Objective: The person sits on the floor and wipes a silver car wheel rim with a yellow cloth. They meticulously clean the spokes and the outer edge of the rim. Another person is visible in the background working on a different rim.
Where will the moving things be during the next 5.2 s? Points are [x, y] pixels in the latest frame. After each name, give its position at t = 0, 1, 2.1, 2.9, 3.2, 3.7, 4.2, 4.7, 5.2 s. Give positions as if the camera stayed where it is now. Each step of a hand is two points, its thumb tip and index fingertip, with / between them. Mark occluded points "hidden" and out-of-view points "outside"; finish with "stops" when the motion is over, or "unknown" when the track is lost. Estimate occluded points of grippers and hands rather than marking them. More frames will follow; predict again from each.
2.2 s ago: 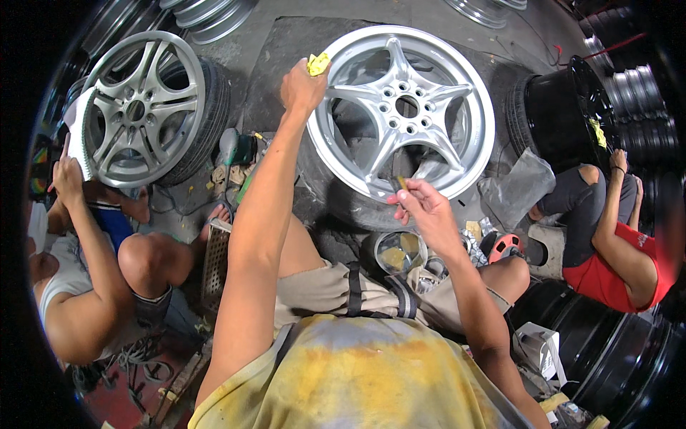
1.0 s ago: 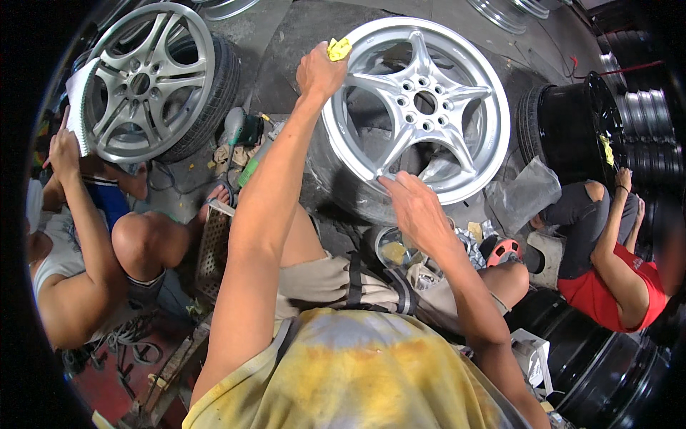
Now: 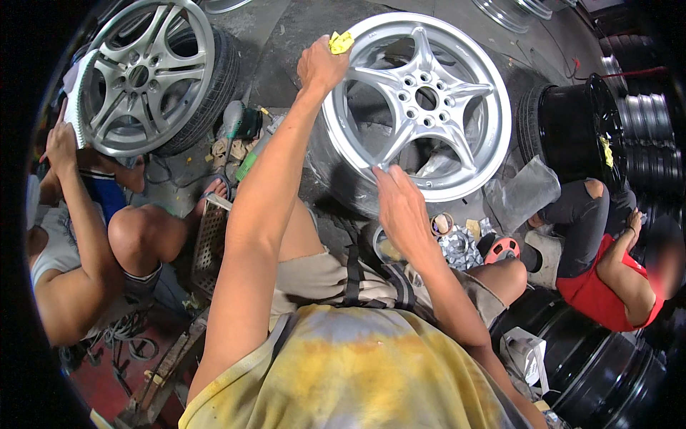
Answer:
right hand: [389, 192]/[383, 173] [399, 186]/[387, 173] [395, 187]/[382, 171] [391, 178]/[382, 170] [393, 177]/[385, 170] [393, 177]/[385, 169] [386, 185]/[379, 166] [392, 194]/[385, 176] [391, 188]/[380, 173]

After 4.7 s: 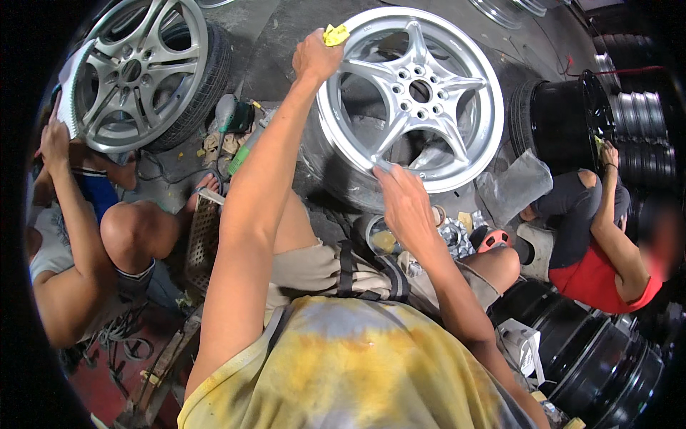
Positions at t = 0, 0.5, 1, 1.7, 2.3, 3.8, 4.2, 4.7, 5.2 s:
yellow cloth: [336, 35] [338, 36] [336, 36] [337, 36] [339, 39] [365, 205] [343, 183] [331, 178] [281, 81]
small folded sandpaper piece: [382, 165] [376, 162] [370, 159] [368, 154] hidden [467, 198] [452, 196] [423, 187] [366, 156]
left hand: [349, 39]/[329, 40] [350, 40]/[330, 40] [349, 39]/[328, 39] [349, 39]/[328, 39] [340, 47]/[323, 32] [381, 169]/[372, 191] [356, 147]/[348, 165] [351, 141]/[333, 149] [319, 58]/[285, 70]
right hand: [387, 187]/[381, 168] [386, 180]/[376, 165] [382, 171]/[372, 157] [378, 172]/[372, 162] [378, 166]/[376, 165] [462, 200]/[456, 202] [450, 199]/[446, 205] [426, 195]/[428, 194] [373, 168]/[368, 155]

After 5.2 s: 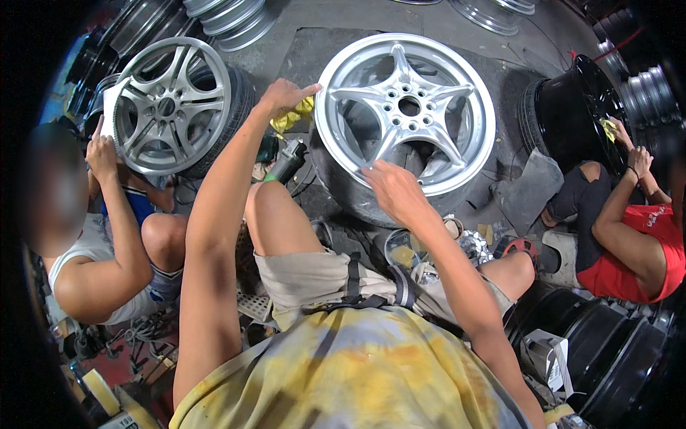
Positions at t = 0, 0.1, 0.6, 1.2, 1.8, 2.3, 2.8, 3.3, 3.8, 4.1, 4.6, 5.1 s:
yellow cloth: [293, 114] [299, 102] [307, 104] [306, 106] [331, 74] [331, 72] [329, 76] [330, 75] [423, 110] [450, 137] [429, 113] [449, 183]
small folded sandpaper piece: [366, 169] hidden hidden hidden [483, 163] [465, 174] [445, 187] [475, 175] [480, 195] [485, 200] [490, 197] [495, 184]
left hand: [321, 90]/[296, 104] [321, 83]/[296, 91] [332, 82]/[323, 84] [329, 82]/[317, 85] [340, 73]/[323, 74] [343, 73]/[325, 75] [341, 73]/[323, 75] [340, 73]/[323, 76] [429, 113]/[423, 94] [448, 161]/[461, 149] [427, 127]/[428, 114] [434, 200]/[451, 184]
right hand: [372, 179]/[368, 169] [369, 176]/[364, 165] [334, 140]/[331, 133] [339, 158]/[337, 152] [483, 171]/[487, 160] [491, 143]/[493, 138] [448, 199]/[451, 186] [473, 191]/[472, 173] [476, 188]/[478, 175] [480, 191]/[481, 179] [488, 189]/[488, 179] [498, 189]/[497, 181]

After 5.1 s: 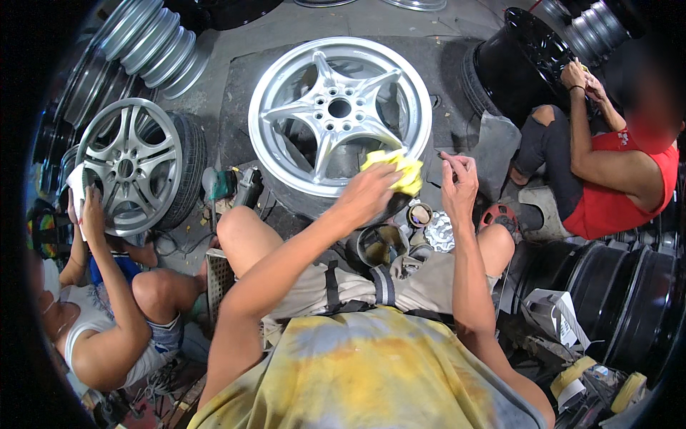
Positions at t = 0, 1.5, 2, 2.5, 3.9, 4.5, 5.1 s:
yellow cloth: [397, 171] [351, 247] [308, 193] [273, 151] [269, 97] [271, 100] [276, 98]
small folded sandpaper piece: [445, 159] [433, 164] [436, 164] [438, 154] [409, 67] [414, 73] [404, 52]
left hand: [387, 192]/[399, 172] [358, 232]/[360, 195] [303, 180]/[300, 175] [267, 134]/[263, 135] [276, 71]/[259, 84] [277, 71]/[259, 85] [282, 69]/[268, 86]
right hand: [449, 163]/[447, 155] [434, 164]/[434, 160] [437, 165]/[436, 161] [440, 157]/[439, 155] [403, 68]/[416, 71] [408, 75]/[424, 78] [396, 56]/[413, 58]

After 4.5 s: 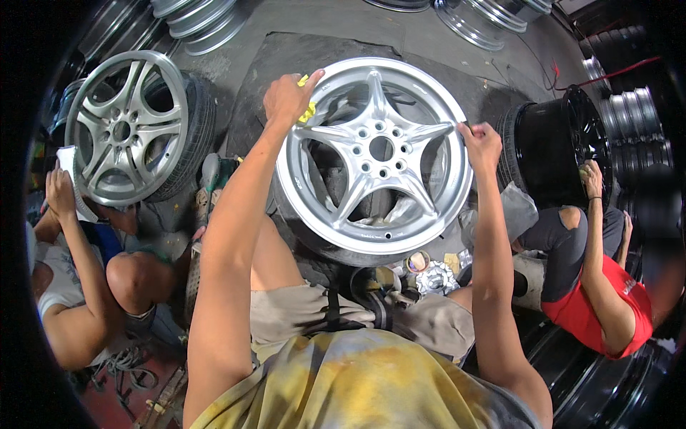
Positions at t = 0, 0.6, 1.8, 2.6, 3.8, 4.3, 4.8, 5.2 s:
yellow cloth: [307, 103] [313, 102] [310, 81] [317, 118] [328, 200] [330, 114] [329, 124] [348, 179]
small folded sandpaper piece: [464, 125] [461, 97] [508, 241] [483, 251] [469, 221] [453, 243] [442, 246] [454, 198]
left hand: [324, 74]/[297, 79] [330, 73]/[307, 84] [320, 54]/[301, 65] [291, 133]/[313, 109] [333, 190]/[333, 180] [348, 122]/[334, 103] [357, 104]/[328, 115] [345, 151]/[343, 168]
right hand: [458, 126]/[472, 133] [453, 100]/[467, 105] [498, 233]/[501, 240] [476, 249]/[488, 252] [459, 222]/[471, 228] [444, 245]/[455, 250] [429, 249]/[426, 241] [472, 168]/[471, 167]

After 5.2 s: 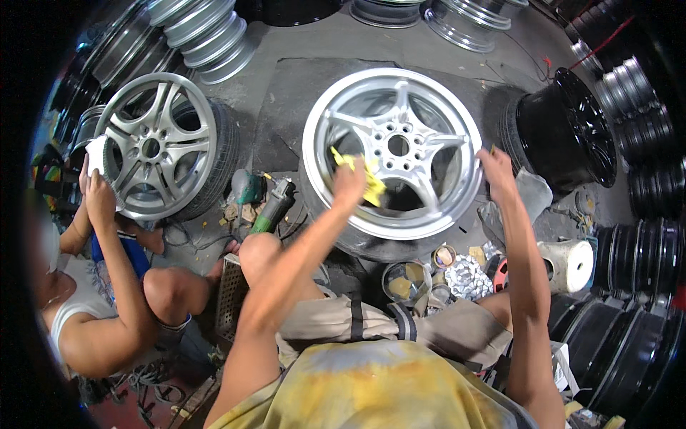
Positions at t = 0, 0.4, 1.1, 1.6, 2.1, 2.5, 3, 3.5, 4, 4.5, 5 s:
silver five-spoke wheel rim: [394, 150] [388, 153] [390, 153] [392, 154] [389, 153] [388, 153] [389, 159] stops
yellow cloth: [366, 180] [373, 198] [385, 208] [345, 161] [284, 132] [294, 150] [297, 175] [314, 110] stops
small folded sandpaper piece: [463, 182] [463, 136] [489, 185] [487, 196] [476, 208] [463, 200] [476, 156] [364, 133] [332, 133] stops
left hand: [360, 154]/[359, 172] [371, 196]/[362, 185] [366, 209]/[378, 181] [340, 158]/[326, 144] [303, 112]/[283, 115] [305, 137]/[297, 143] [306, 142]/[295, 156] [322, 110]/[310, 122] [321, 109]/[314, 116] stops
right hand: [475, 154]/[475, 154] [455, 139]/[466, 144] [490, 189]/[491, 192] [483, 198]/[487, 192] [479, 205]/[479, 209] [465, 187]/[458, 191] [476, 161]/[479, 153] [370, 146]/[366, 135] [349, 142]/[339, 131] [353, 144]/[345, 134] [349, 141]/[341, 131]

